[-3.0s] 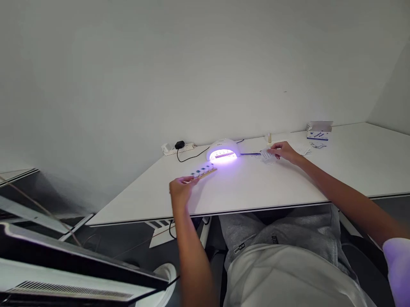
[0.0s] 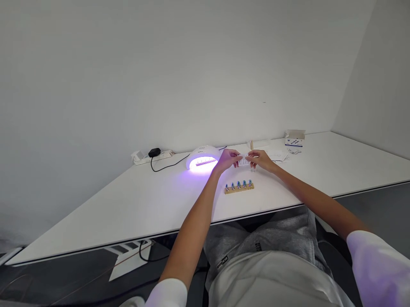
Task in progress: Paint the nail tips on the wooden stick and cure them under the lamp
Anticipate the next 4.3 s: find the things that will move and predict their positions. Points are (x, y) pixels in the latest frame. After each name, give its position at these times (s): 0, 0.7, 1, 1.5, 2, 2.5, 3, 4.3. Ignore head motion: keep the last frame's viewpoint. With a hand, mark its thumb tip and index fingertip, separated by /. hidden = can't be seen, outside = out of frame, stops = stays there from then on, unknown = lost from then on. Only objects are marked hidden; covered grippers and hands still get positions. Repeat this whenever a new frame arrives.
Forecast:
small white wipe packet: (244, 161) (242, 169) (241, 167) (241, 166) (237, 159) (241, 163) (243, 168) (242, 163)
right hand: (244, 159)/(248, 158) (244, 168)/(250, 169) (244, 163)/(249, 164) stops

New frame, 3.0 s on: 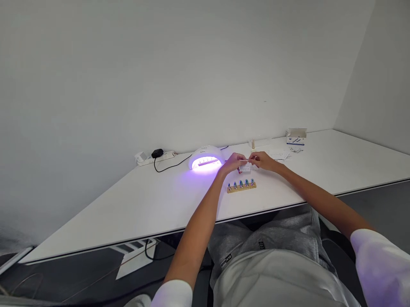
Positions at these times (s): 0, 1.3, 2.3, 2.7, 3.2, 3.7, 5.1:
small white wipe packet: (245, 167) (244, 162) (239, 162) (229, 157) (233, 157) (236, 154) (246, 157)
left hand: (249, 162)/(247, 164) (247, 159)/(246, 162) (242, 155)/(240, 159) (229, 151)/(230, 154) (232, 152)/(233, 155) (238, 147)/(238, 150) (248, 153)/(244, 154)
right hand: (248, 160)/(250, 163) (245, 161)/(248, 163) (246, 163)/(247, 166) (252, 155)/(252, 156) (298, 145)/(300, 144) (294, 142)/(294, 141) (248, 159)/(252, 161)

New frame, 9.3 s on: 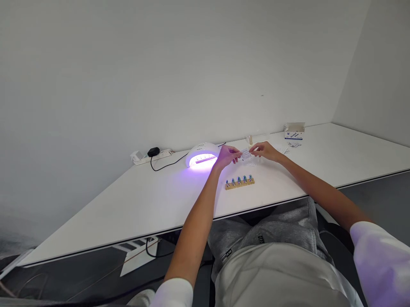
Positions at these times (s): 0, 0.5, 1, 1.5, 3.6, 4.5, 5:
small white wipe packet: (246, 155) (247, 156) (248, 156) (248, 155) (295, 141) stops
left hand: (246, 153)/(241, 156) (246, 154)/(242, 156) (248, 154)/(245, 156) (248, 154)/(244, 156) (243, 149)/(241, 152) (239, 149)/(237, 145) (240, 146)/(236, 146)
right hand: (251, 153)/(250, 153) (250, 154)/(250, 153) (252, 155)/(252, 154) (252, 155)/(251, 156) (296, 142)/(300, 141) (265, 159)/(262, 157) (249, 182)/(246, 176)

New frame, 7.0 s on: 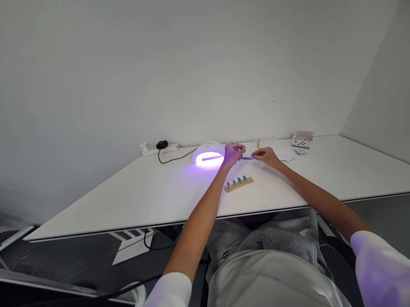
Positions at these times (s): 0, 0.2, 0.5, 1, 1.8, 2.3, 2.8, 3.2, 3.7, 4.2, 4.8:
left hand: (248, 149)/(246, 149) (251, 150)/(249, 151) (253, 151)/(252, 153) (254, 152)/(253, 155) (251, 149)/(250, 151) (255, 152)/(254, 155) (254, 152)/(254, 155) (254, 150)/(253, 154) (256, 152)/(253, 156) (253, 149)/(252, 151) (255, 153)/(257, 156)

